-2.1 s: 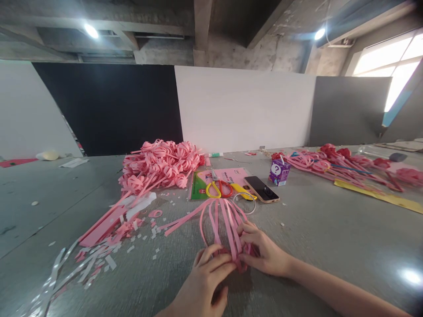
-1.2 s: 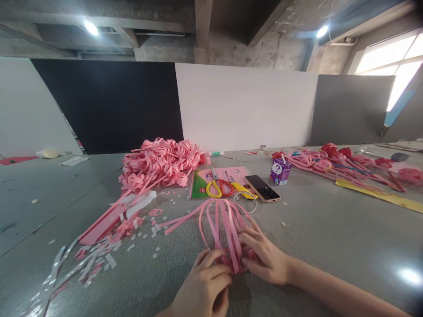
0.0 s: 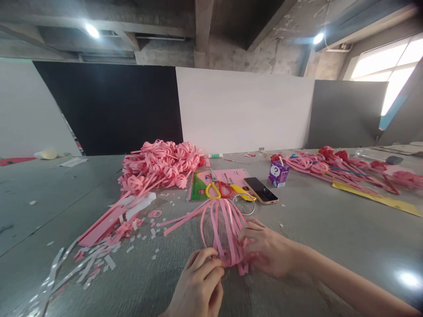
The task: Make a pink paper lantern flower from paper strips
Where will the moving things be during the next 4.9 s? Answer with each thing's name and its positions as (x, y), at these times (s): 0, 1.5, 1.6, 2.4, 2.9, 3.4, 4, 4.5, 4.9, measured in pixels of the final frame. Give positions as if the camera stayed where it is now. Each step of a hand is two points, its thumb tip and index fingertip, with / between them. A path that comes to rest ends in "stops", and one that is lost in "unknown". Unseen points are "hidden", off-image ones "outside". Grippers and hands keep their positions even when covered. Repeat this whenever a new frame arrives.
pink paper strip lantern flower: (223, 229) (229, 232) (228, 230) (228, 226) (227, 225) (225, 223) (224, 218) (222, 214) (219, 215)
left hand: (217, 278)/(229, 280) (201, 217)/(210, 203) (204, 211)/(215, 195) (216, 190)/(227, 180) (219, 282)/(218, 240) (225, 261)/(233, 239) (221, 233)/(214, 221) (226, 239)/(229, 235) (226, 243)/(229, 251)
right hand: (256, 259)/(251, 264) (264, 239)/(264, 241) (261, 240)/(262, 242) (253, 251)/(247, 254) (254, 239)/(250, 243) (254, 241)/(249, 244) (255, 233)/(250, 236) (240, 235)/(238, 239) (238, 238)/(234, 243)

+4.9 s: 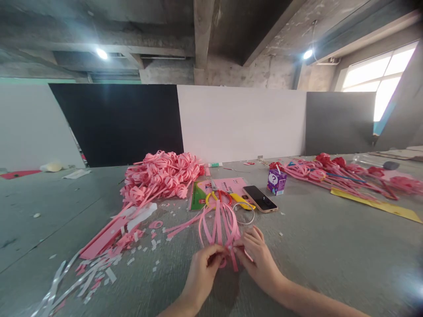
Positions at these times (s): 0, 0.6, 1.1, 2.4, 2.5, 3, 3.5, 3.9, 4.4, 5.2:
left hand: (226, 253)/(229, 261) (230, 256)/(233, 257) (228, 257)/(230, 265) (224, 258)/(230, 257) (224, 258)/(230, 258) (227, 258)/(233, 263) (228, 259)/(232, 274) (228, 262)/(233, 263) (228, 257)/(235, 252) (230, 261)/(236, 251)
right hand: (237, 247)/(234, 252) (234, 253)/(232, 259) (233, 255)/(234, 263) (235, 254)/(233, 261) (235, 256)/(232, 262) (236, 256)/(233, 264) (242, 245)/(240, 249) (242, 245)/(240, 249) (237, 249)/(235, 256) (237, 254)/(235, 265)

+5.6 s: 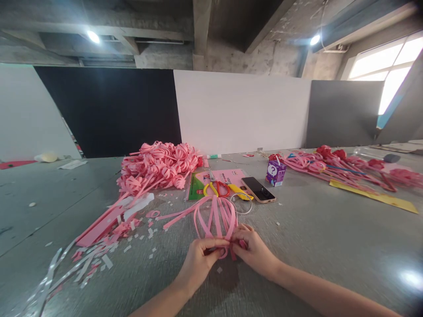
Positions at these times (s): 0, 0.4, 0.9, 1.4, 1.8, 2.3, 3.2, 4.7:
left hand: (226, 251)/(233, 240) (225, 252)/(234, 242) (225, 251)/(234, 243) (227, 251)/(236, 250) (224, 244)/(218, 236) (222, 242)/(219, 239) (226, 243)/(226, 243) (229, 249)/(230, 251)
right hand: (234, 245)/(232, 256) (233, 245)/(232, 258) (232, 248)/(234, 257) (233, 249)/(233, 255) (228, 245)/(231, 253) (229, 246)/(226, 237) (227, 240)/(227, 249) (227, 243)/(228, 253)

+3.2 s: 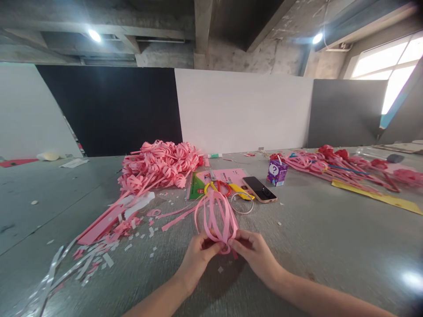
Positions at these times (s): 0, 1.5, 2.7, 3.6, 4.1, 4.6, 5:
left hand: (227, 242)/(227, 242) (230, 249)/(231, 251) (227, 245)/(226, 248) (226, 243)/(227, 244) stops

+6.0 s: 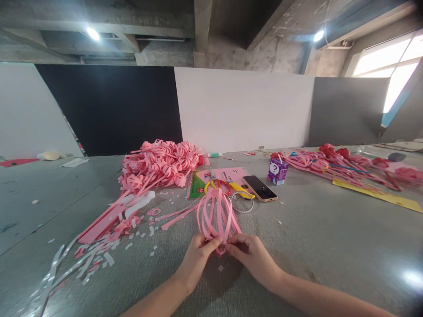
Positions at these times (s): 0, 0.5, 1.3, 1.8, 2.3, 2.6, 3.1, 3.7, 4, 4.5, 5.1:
left hand: (222, 237)/(222, 246) (226, 241)/(226, 243) (226, 241)/(225, 242) (225, 240)/(225, 243) (225, 238)/(225, 243) (226, 239)/(226, 241) (228, 244)/(229, 245) (216, 231)/(216, 238) (215, 230)/(215, 237) (213, 230)/(200, 242) (215, 232)/(215, 235)
right hand: (225, 245)/(222, 251) (228, 241)/(229, 251) (229, 237)/(229, 249) (228, 239)/(231, 252) (228, 242)/(228, 250) (227, 245)/(228, 250) (227, 245)/(228, 249) (243, 227)/(242, 225) (249, 235)/(237, 226) (248, 227)/(235, 226) (235, 233)/(230, 235)

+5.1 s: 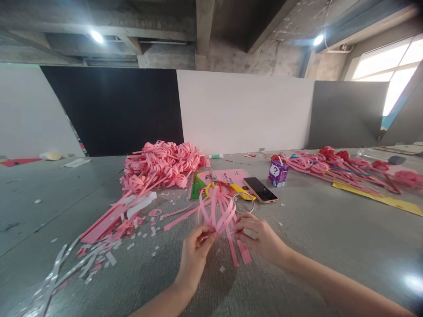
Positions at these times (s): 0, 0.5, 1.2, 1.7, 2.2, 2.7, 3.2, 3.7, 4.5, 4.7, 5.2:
pink paper strip lantern flower: (217, 212) (219, 212) (226, 213) stops
left hand: (217, 232)/(217, 236) (217, 234)/(222, 234) (225, 245)/(235, 238) (219, 241)/(228, 241) (221, 247)/(233, 242) (226, 243)/(227, 252) (227, 245)/(228, 251) (224, 244)/(227, 250) (228, 248)/(231, 254) (228, 246)/(231, 255) (225, 243)/(227, 254)
right hand: (236, 234)/(232, 236) (230, 247)/(226, 251) (230, 246)/(225, 248) (231, 242)/(228, 247) (230, 244)/(227, 248) (230, 247)/(229, 250) (232, 245)/(230, 249) (232, 247)/(230, 252) (231, 249)/(229, 256) (231, 248)/(228, 254) (231, 246)/(229, 251)

